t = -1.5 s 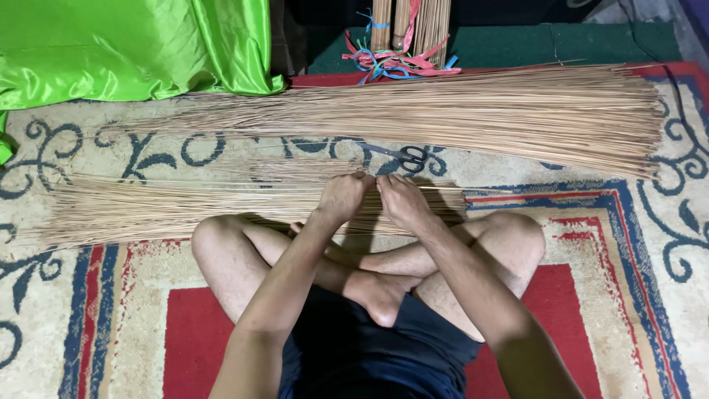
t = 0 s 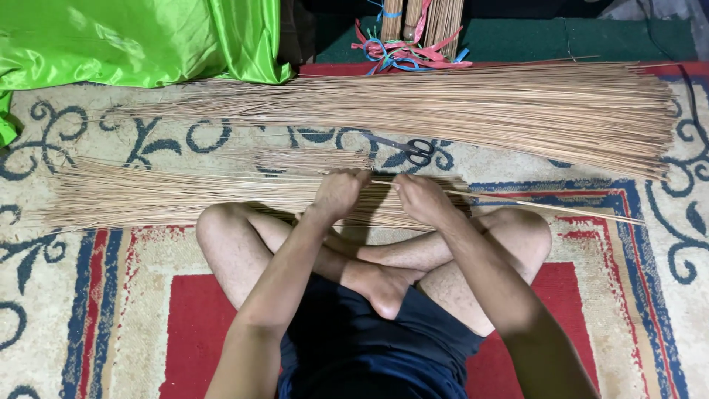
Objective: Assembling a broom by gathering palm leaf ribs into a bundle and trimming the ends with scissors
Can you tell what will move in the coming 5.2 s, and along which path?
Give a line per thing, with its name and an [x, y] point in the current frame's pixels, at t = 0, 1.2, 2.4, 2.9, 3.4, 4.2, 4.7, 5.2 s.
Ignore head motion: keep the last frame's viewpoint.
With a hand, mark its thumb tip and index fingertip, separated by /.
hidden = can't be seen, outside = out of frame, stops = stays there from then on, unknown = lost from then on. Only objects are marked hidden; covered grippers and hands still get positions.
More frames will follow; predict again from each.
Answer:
black-handled scissors: [407, 149] [407, 149] [407, 149] [400, 150] [408, 148] [373, 147] [355, 151] [356, 152]
long thin palm leaf rib: [415, 187] [445, 195] [487, 199] [473, 197] [457, 205] [379, 199] [372, 197] [372, 199]
left hand: [355, 189]/[360, 189] [346, 184]/[348, 186] [324, 163]/[322, 155] [328, 166]/[328, 158] [335, 174]/[333, 170] [334, 175]/[330, 169] [338, 174]/[335, 167] [339, 174]/[335, 168]
right hand: [399, 191]/[397, 191] [386, 190]/[384, 191] [361, 176]/[362, 178] [416, 162]/[421, 153] [418, 163]/[428, 153] [382, 161]/[393, 156] [363, 165]/[381, 156] [366, 165]/[383, 155]

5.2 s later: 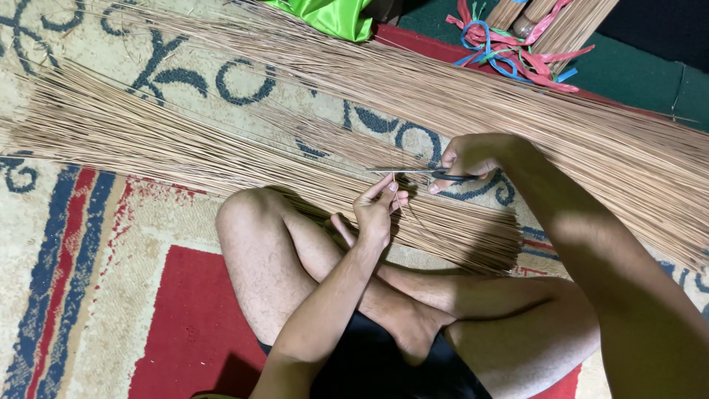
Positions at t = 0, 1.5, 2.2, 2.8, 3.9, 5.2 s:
black-handled scissors: [429, 172] [415, 169] [449, 154] [440, 148] stops
long thin palm leaf rib: [424, 226] [419, 227] [507, 261] [529, 235] [540, 244] hidden
left hand: [394, 185]/[391, 175] [383, 186]/[379, 175] [376, 182]/[376, 173] [320, 138]/[317, 132] [393, 200]/[393, 179] [376, 212]/[382, 208]
right hand: [437, 194]/[457, 185] [420, 186]/[447, 175] [471, 174]/[473, 160] [469, 207]/[463, 203] [479, 226]/[472, 221] [461, 232]/[459, 228]

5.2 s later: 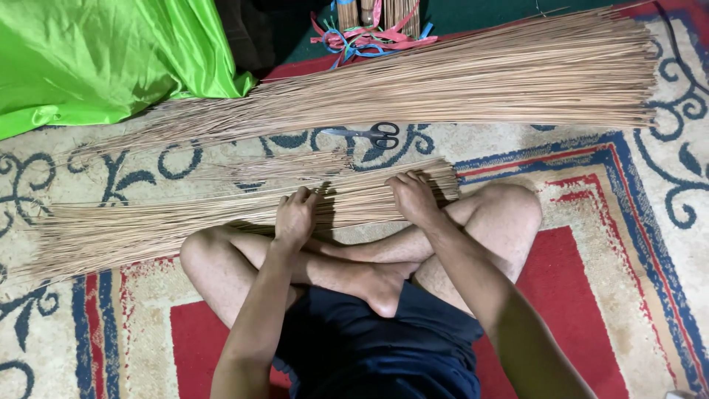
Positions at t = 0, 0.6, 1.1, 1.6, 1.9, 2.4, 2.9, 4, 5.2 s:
small bunch of palm leaf ribs: hidden hidden hidden hidden hidden hidden [341, 116] [359, 168] [264, 174]
left hand: [310, 205]/[316, 200] [325, 202]/[324, 200] [321, 199]/[319, 195] [301, 165]/[298, 153] [304, 147]/[302, 142] [306, 146]/[307, 138] [331, 137]/[331, 127] [346, 174]/[347, 173] [353, 170]/[358, 165]
right hand: [391, 189]/[390, 187] [401, 191]/[400, 187] [396, 189]/[395, 179] [355, 154]/[355, 146] [357, 126]/[359, 122] [355, 124]/[358, 118] [354, 133]/[354, 128] [366, 172]/[365, 171] [432, 165]/[428, 164]

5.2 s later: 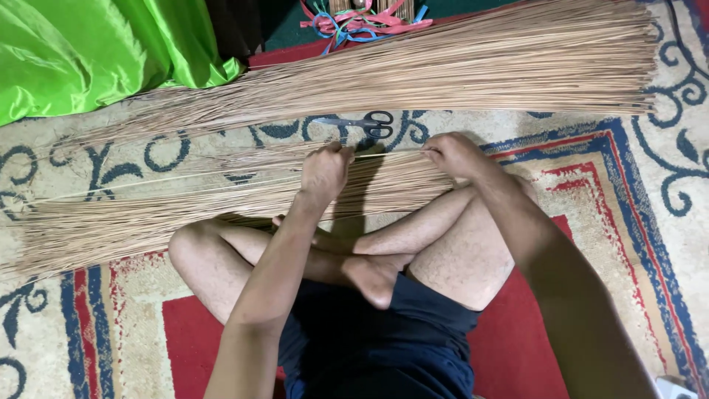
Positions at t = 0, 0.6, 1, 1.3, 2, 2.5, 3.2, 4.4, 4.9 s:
small bunch of palm leaf ribs: [255, 167] [274, 184] [274, 179] [271, 174] [267, 180] [263, 178] [292, 180] [355, 166] [381, 167]
left hand: [347, 163]/[352, 157] [354, 179]/[357, 179] [352, 177]/[357, 175] [350, 161]/[358, 158] [347, 162]/[352, 166] [341, 160]/[343, 168] [357, 182]/[359, 178] [314, 187]/[319, 183] [326, 186]/[334, 180]
right hand: [427, 157]/[424, 156] [443, 166]/[438, 166] [443, 163]/[440, 160] [454, 140]/[454, 130] [450, 133]/[464, 122] [455, 132]/[466, 124] [388, 173]/[383, 173] [425, 167]/[423, 164] [403, 176]/[399, 175]

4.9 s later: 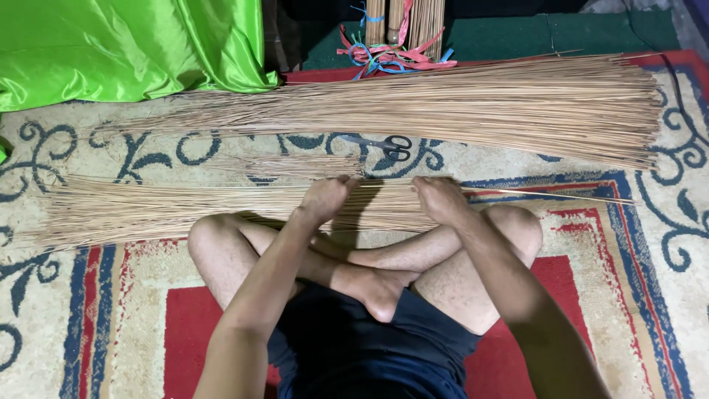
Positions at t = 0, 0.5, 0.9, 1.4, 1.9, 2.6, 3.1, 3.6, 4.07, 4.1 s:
black-handled scissors: [382, 144] [382, 144] [382, 144] [382, 144] [382, 144] [384, 148] [397, 154] [381, 165] [362, 162] [361, 162]
small bunch of palm leaf ribs: [399, 185] [451, 198] [490, 197] [513, 211] [510, 210] [489, 200] [367, 195] [351, 191] stops
left hand: [345, 196]/[353, 192] [353, 203]/[359, 197] [336, 200]/[341, 194] [330, 194]/[338, 194] [336, 177]/[337, 166] [339, 181]/[342, 170] [343, 185]/[334, 182] [342, 186]/[336, 183] [346, 185]/[342, 180] [347, 185]/[342, 180]
right hand: [418, 195]/[415, 194] [404, 202]/[401, 200] [441, 201]/[432, 195] [365, 196]/[362, 197] [371, 181]/[368, 191] [399, 156]/[399, 148] [406, 177]/[412, 164] [393, 180]/[408, 166] [371, 176]/[389, 165] [369, 175]/[388, 164]

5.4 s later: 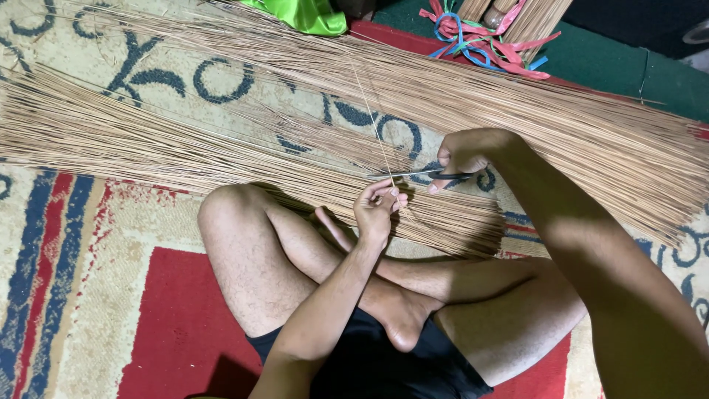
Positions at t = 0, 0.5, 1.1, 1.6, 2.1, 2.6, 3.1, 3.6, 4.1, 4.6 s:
black-handled scissors: [427, 173] [433, 155] [450, 157] stops
small bunch of palm leaf ribs: [399, 202] [396, 204] [495, 243] [518, 225] [531, 235] [495, 219] [424, 195] hidden hidden hidden
left hand: [395, 189]/[392, 180] [385, 190]/[378, 178] [377, 185]/[376, 178] [308, 131]/[302, 129] [398, 204]/[412, 194] [338, 183]/[343, 171] [378, 205]/[383, 197] [368, 202]/[376, 197] [346, 206]/[357, 200] [349, 200]/[354, 192]
right hand: [436, 192]/[457, 179] [444, 174]/[458, 167] [463, 170]/[462, 160] [464, 201]/[458, 205] [431, 204]/[425, 204] [475, 217]/[469, 214] [437, 207]/[434, 199] [445, 214]/[443, 209] [436, 219]/[434, 214] [430, 217]/[432, 214]

